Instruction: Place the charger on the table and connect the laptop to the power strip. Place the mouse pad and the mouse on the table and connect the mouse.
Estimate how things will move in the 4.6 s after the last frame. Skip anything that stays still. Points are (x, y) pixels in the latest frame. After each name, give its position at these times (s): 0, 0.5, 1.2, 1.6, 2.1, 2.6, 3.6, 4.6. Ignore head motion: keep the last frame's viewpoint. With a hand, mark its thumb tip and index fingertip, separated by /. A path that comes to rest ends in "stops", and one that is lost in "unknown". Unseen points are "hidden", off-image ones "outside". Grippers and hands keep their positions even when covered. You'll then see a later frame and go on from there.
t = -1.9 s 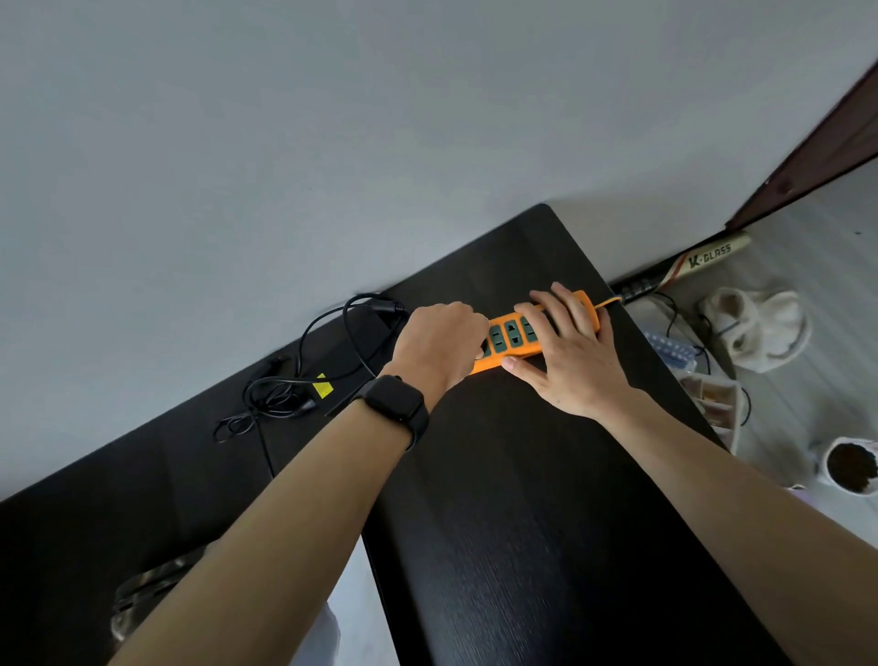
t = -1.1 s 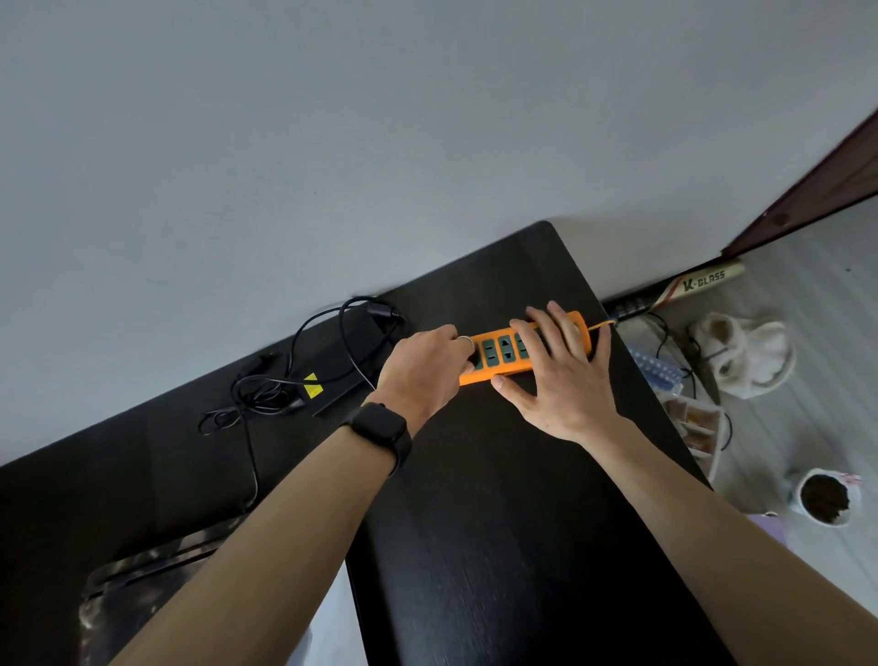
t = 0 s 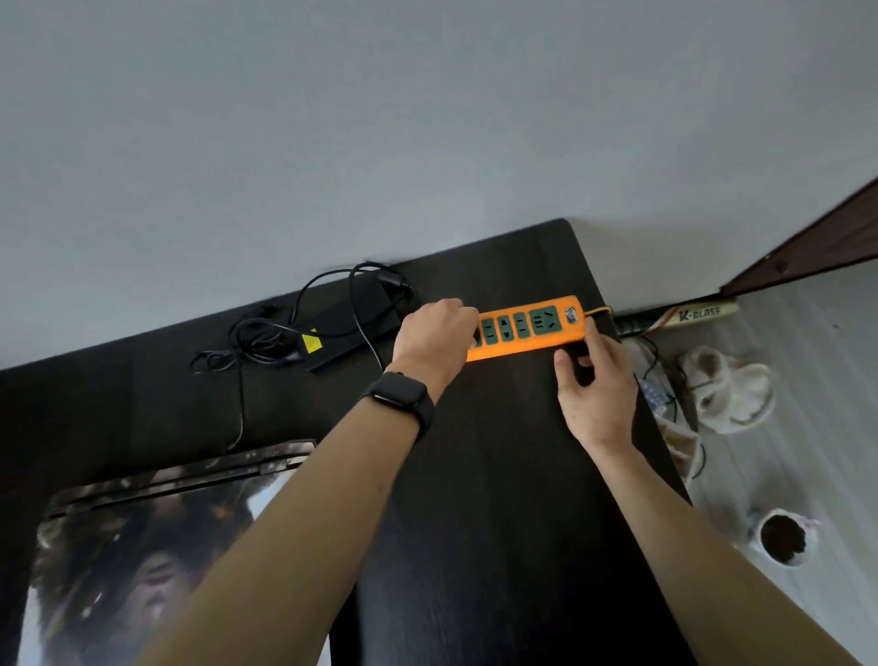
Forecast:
left hand: (467, 329)/(467, 322) (469, 449)/(482, 396) outside outside outside outside outside unknown
right hand: (562, 354)/(593, 321) (526, 447)/(551, 389) outside unknown

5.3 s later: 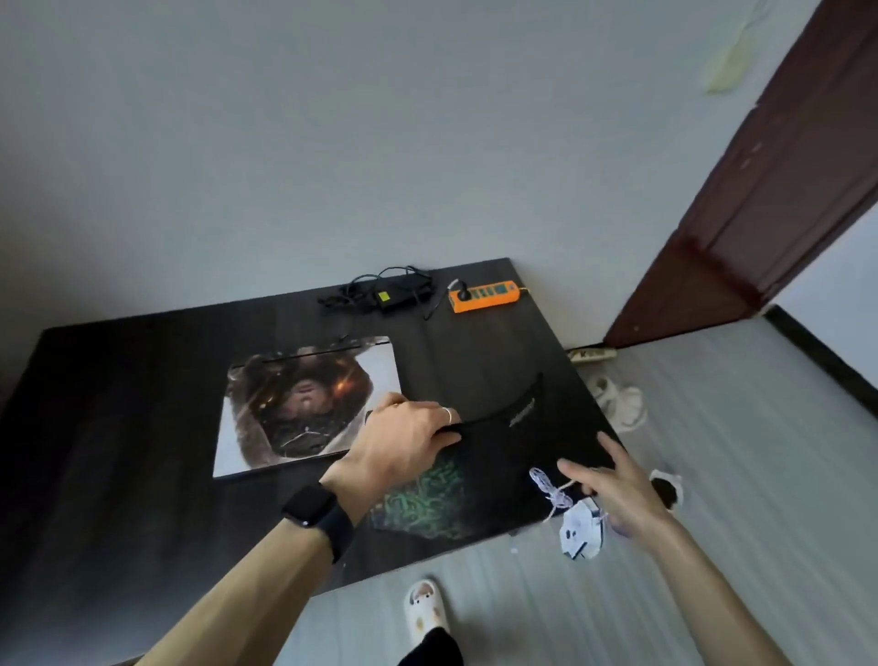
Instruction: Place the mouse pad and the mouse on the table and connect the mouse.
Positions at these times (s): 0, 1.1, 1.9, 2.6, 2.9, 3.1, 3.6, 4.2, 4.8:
black and green mouse pad: (453, 467) (522, 439) (508, 442) stops
white wired mouse: (582, 529) hidden (603, 440) (573, 437) (600, 475) (597, 475) (533, 437) (525, 424) (508, 432)
left hand: (456, 427)/(458, 416) (483, 381)/(481, 367) (504, 498)/(500, 453) (522, 452)/(520, 486) (418, 519)/(417, 545) (364, 502)/(359, 516) (414, 372)/(408, 384) (421, 309)/(418, 318) (440, 314)/(437, 321)
right hand: (553, 463)/(595, 433) (565, 383)/(558, 368) (584, 387)/(575, 384) (570, 373)/(568, 382) (581, 435)/(572, 439) (578, 426)/(567, 426) (498, 390)/(493, 393) (521, 433)/(531, 426) (507, 445)/(527, 448)

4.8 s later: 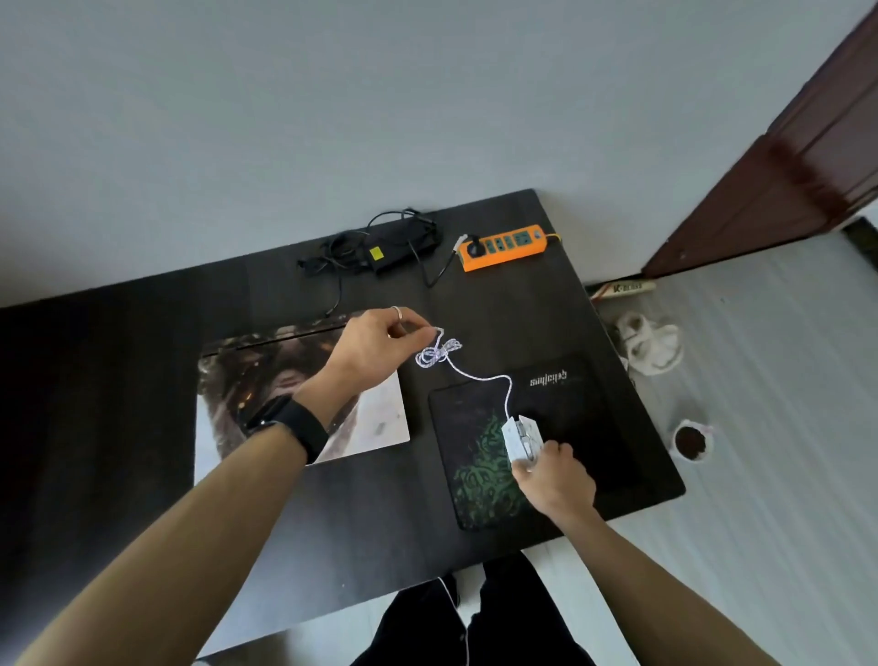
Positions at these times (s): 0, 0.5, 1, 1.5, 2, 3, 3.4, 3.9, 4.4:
white wired mouse: (523, 444) (534, 443) (533, 460) (545, 443) (550, 428) (548, 436) (544, 445) stops
left hand: (431, 327)/(429, 333) (441, 366)/(439, 368) (390, 376)/(393, 377) (425, 337)/(413, 338) (463, 322)/(454, 317) (386, 454)/(379, 377) (386, 458)/(378, 378) (386, 456)/(379, 376) (401, 446)/(381, 375)
right hand: (521, 460)/(546, 458) (467, 369)/(441, 400) (495, 332)/(494, 337) (522, 353)/(518, 356) (457, 329)/(449, 331) (430, 358)/(430, 363) (415, 362)/(413, 370) (418, 372)/(416, 378) (422, 382)/(421, 388)

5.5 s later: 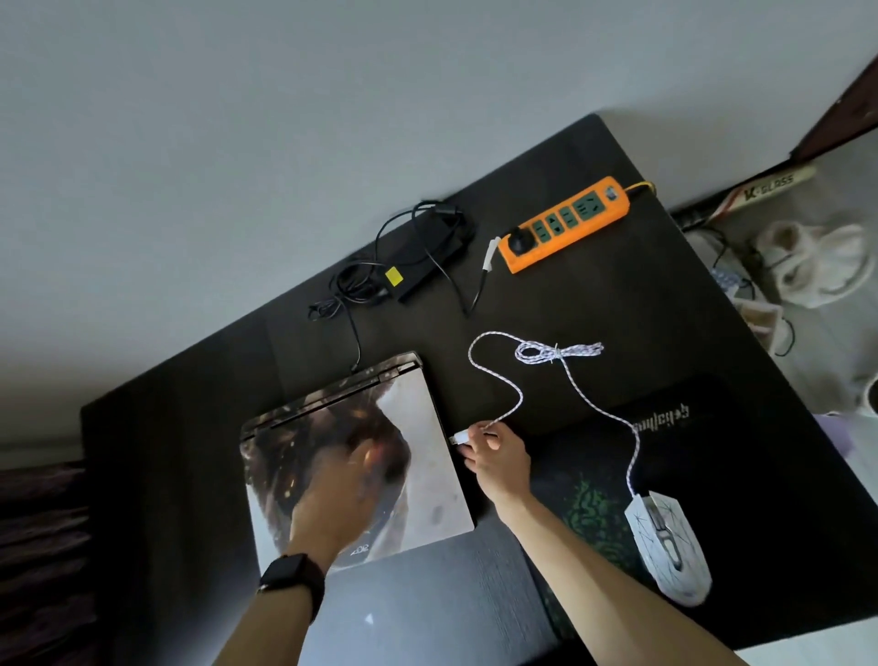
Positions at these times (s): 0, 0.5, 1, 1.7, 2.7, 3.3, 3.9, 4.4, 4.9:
white wired mouse: (669, 547) (660, 541) (646, 548) (642, 532) (669, 509) (663, 505) (662, 559) (658, 554) (653, 545)
left hand: (378, 475)/(373, 446) (333, 516)/(276, 482) (334, 521)/(268, 482) (345, 510)/(278, 477) (466, 424)/(421, 389) (462, 436)/(421, 400) (460, 436)/(423, 402) (461, 436)/(423, 400) (470, 476)/(421, 418)
right hand: (470, 431)/(468, 436) (469, 424)/(465, 427) (455, 429)/(464, 430) (469, 417)/(466, 414) (481, 406)/(483, 407) (483, 409)/(481, 414) (481, 418)/(483, 424) (472, 413)/(472, 415) (517, 370)/(515, 383)

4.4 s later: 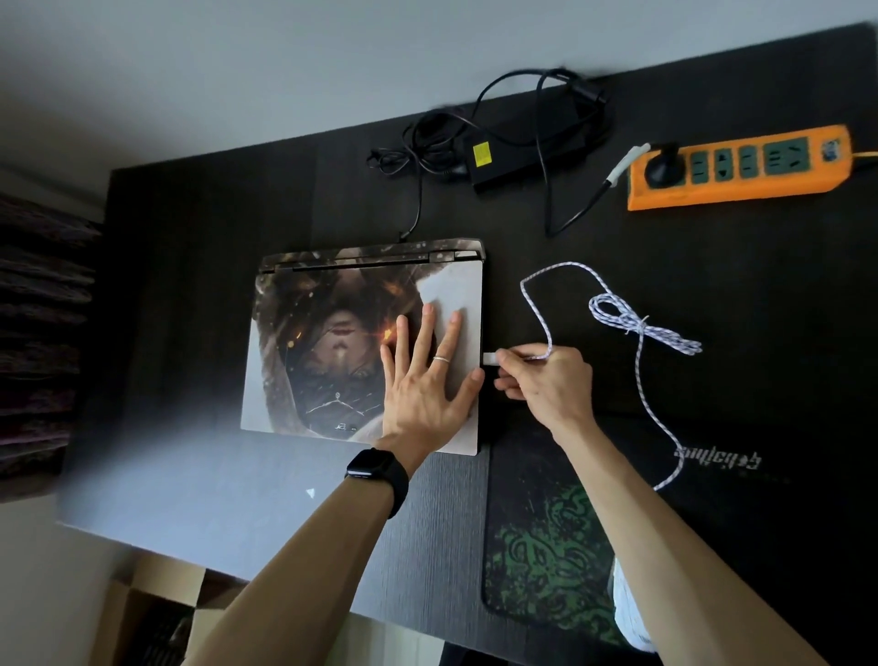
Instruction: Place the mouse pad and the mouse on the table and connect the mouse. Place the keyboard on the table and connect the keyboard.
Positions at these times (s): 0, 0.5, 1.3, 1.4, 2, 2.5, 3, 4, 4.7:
laptop with printed lid: (365, 345) (365, 345) (365, 345) (365, 345) (348, 344) (358, 334) (380, 314) stops
black and green mouse pad: (652, 538) (652, 538) (652, 538) (652, 538) (652, 538) (652, 538) (629, 523) (655, 491) (655, 491)
white wired mouse: (637, 593) (642, 588) (646, 554) (635, 540) (629, 534) (634, 530) (653, 531) (669, 523) (669, 523)
left hand: (476, 369)/(452, 313) (466, 414)/(441, 331) (542, 470)/(547, 408) (528, 517)/(532, 450) (411, 449)/(418, 465) (443, 445)/(451, 467) (493, 525)/(477, 514) (290, 650)/(284, 604) outside
right hand: (500, 351)/(499, 354) (580, 327)/(569, 341) (599, 540)/(688, 482) (586, 533)/(676, 470) (600, 587)/(666, 522) (597, 583)/(673, 530) (619, 577)/(709, 549) (313, 665)/(322, 608) outside

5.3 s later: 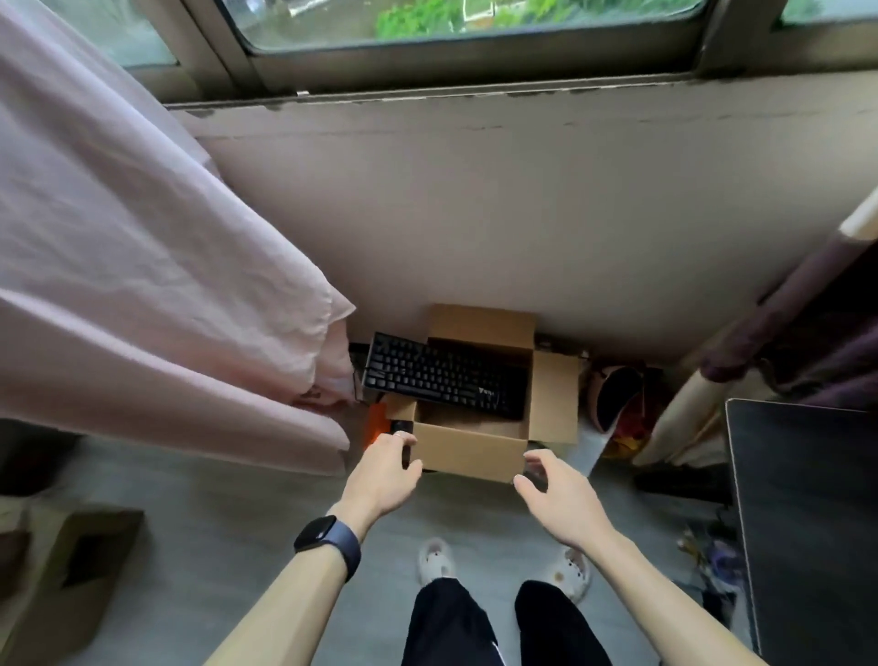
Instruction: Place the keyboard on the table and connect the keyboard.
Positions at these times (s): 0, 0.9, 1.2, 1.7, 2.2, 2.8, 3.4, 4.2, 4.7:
black wired keyboard: (446, 376) (443, 374) (434, 373) (558, 432) outside outside outside outside outside
left hand: (419, 461)/(413, 440) (422, 361)/(419, 335) (417, 345)/(403, 335) (487, 367)/(490, 365) outside outside outside outside outside
right hand: (518, 475)/(523, 454) (457, 374)/(453, 393) (449, 381)/(449, 387) (573, 436)/(561, 441) outside outside outside outside outside

